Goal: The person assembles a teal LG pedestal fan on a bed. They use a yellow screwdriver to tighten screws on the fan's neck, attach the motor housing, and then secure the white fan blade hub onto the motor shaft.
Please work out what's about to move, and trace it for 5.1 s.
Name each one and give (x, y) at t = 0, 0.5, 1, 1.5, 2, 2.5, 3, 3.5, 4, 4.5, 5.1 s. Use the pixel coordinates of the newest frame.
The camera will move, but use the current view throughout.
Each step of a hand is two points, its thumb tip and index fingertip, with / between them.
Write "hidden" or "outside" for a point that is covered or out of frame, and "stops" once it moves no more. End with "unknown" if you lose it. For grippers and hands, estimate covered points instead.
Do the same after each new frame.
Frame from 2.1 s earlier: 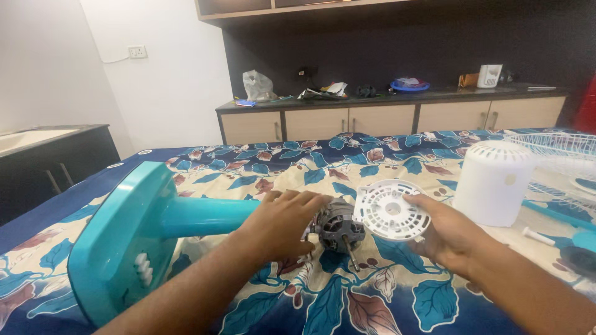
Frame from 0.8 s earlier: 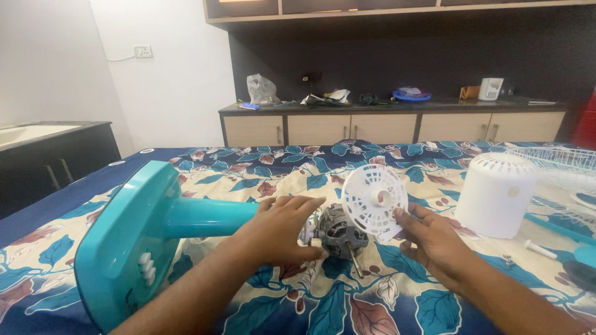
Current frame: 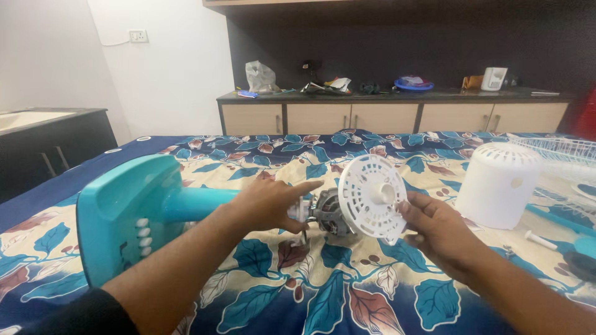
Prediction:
round white slotted motor plate: (374, 196) (347, 199) (335, 185) (339, 192) (339, 191) (340, 186) (339, 189) (339, 196) stops
left hand: (303, 234)/(319, 182) (306, 223)/(318, 164) (304, 211)/(308, 162) (302, 219)/(321, 153) (307, 216)/(317, 185) (317, 217)/(330, 154) (343, 234)/(346, 159) (313, 229)/(313, 162) (318, 233)/(332, 166) (323, 237)/(339, 172) (319, 234)/(336, 170)
right hand: (401, 204)/(388, 201) (369, 194)/(364, 186) (389, 192)/(388, 213) (336, 231)/(348, 180) (331, 223)/(332, 197) (329, 219)/(328, 194) (331, 219)/(331, 189) (334, 221)/(333, 198) (338, 217)/(337, 196) (340, 220)/(340, 196) (338, 223)/(336, 197)

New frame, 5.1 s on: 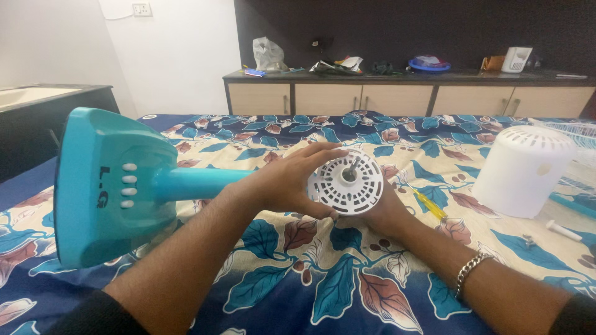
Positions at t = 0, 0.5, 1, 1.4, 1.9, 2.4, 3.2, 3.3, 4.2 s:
left hand: (327, 219)/(345, 152) (326, 220)/(345, 152) (326, 222)/(349, 158) (343, 211)/(346, 163) (338, 200)/(345, 162) (340, 198)/(345, 161) (344, 196)/(345, 161) (343, 196)/(344, 162) (343, 197)/(344, 171)
right hand: (345, 208)/(344, 181) (343, 212)/(345, 185) (340, 219)/(343, 185) (340, 221)/(344, 186) (337, 225)/(340, 184) (340, 219)/(342, 186) (335, 226)/(341, 178) stops

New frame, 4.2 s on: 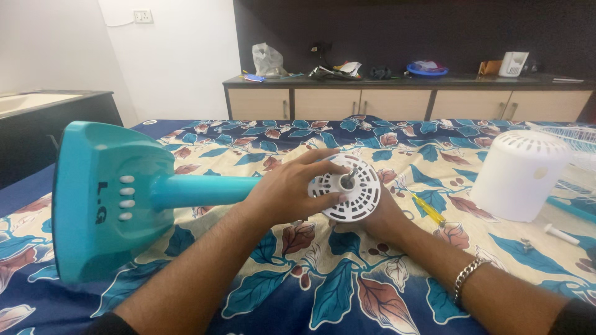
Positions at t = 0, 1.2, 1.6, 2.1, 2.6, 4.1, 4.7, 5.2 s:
round white slotted motor plate: (346, 187) (345, 187) (345, 187) (347, 188) (347, 189) (342, 199) (351, 189) (351, 191)
left hand: (342, 200)/(343, 174) (346, 200)/(337, 178) (347, 199)/(338, 179) (346, 201)/(337, 181) (345, 203)/(337, 181) (335, 213)/(339, 189) (348, 203)/(339, 179) (346, 206)/(341, 177)
right hand: (335, 229)/(342, 182) (335, 230)/(341, 180) (335, 230)/(344, 178) (334, 227)/(342, 174) (355, 241)/(344, 195) (359, 208)/(356, 177) (365, 200)/(357, 180) (350, 234)/(348, 192)

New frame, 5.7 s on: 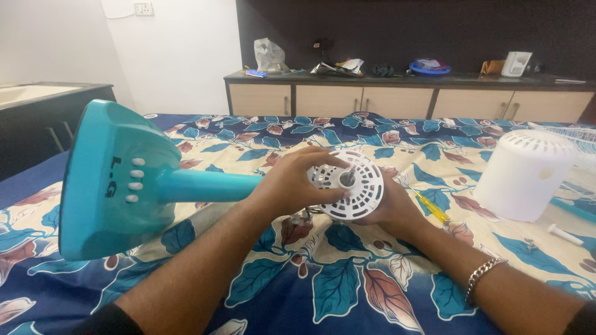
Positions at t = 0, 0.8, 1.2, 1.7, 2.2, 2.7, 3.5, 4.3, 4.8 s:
left hand: (346, 199)/(346, 167) (355, 202)/(349, 172) (355, 205)/(349, 176) (350, 205)/(349, 174) (346, 205)/(349, 178) (345, 205)/(346, 176) (346, 208)/(345, 178) (345, 206)/(340, 156) (343, 207)/(337, 158)

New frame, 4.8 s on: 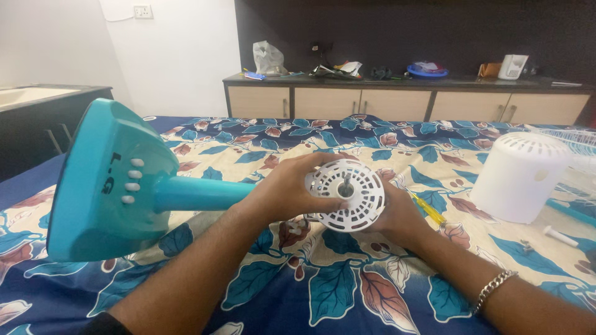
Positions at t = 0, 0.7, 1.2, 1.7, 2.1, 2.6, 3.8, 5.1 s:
right hand: (351, 228)/(358, 186) (359, 219)/(359, 195) (359, 219)/(358, 193) (357, 219)/(360, 187) (356, 231)/(358, 168) (351, 230)/(350, 190) (365, 241)/(364, 176) (489, 230)/(478, 216)

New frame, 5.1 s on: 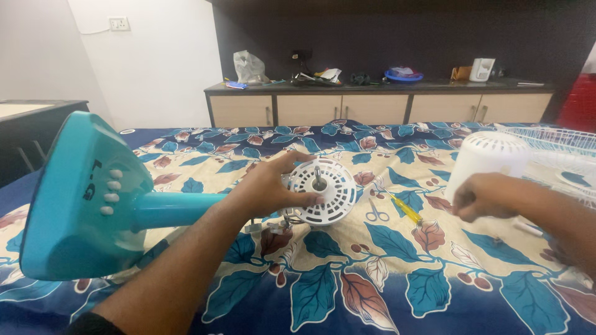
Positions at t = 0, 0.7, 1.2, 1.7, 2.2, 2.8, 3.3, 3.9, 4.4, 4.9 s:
small metal screw: (453, 212) (317, 165) (315, 169) (313, 169) (315, 169) (317, 160) (315, 169) hidden hidden hidden
right hand: (462, 223)/(451, 211) (328, 171)/(321, 165) (325, 175)/(317, 167) (322, 172)/(315, 167) (327, 172)/(320, 167) (320, 158)/(321, 158) (324, 175)/(319, 169) (324, 174)/(320, 170) (324, 178)/(319, 171) (378, 158)/(397, 158)

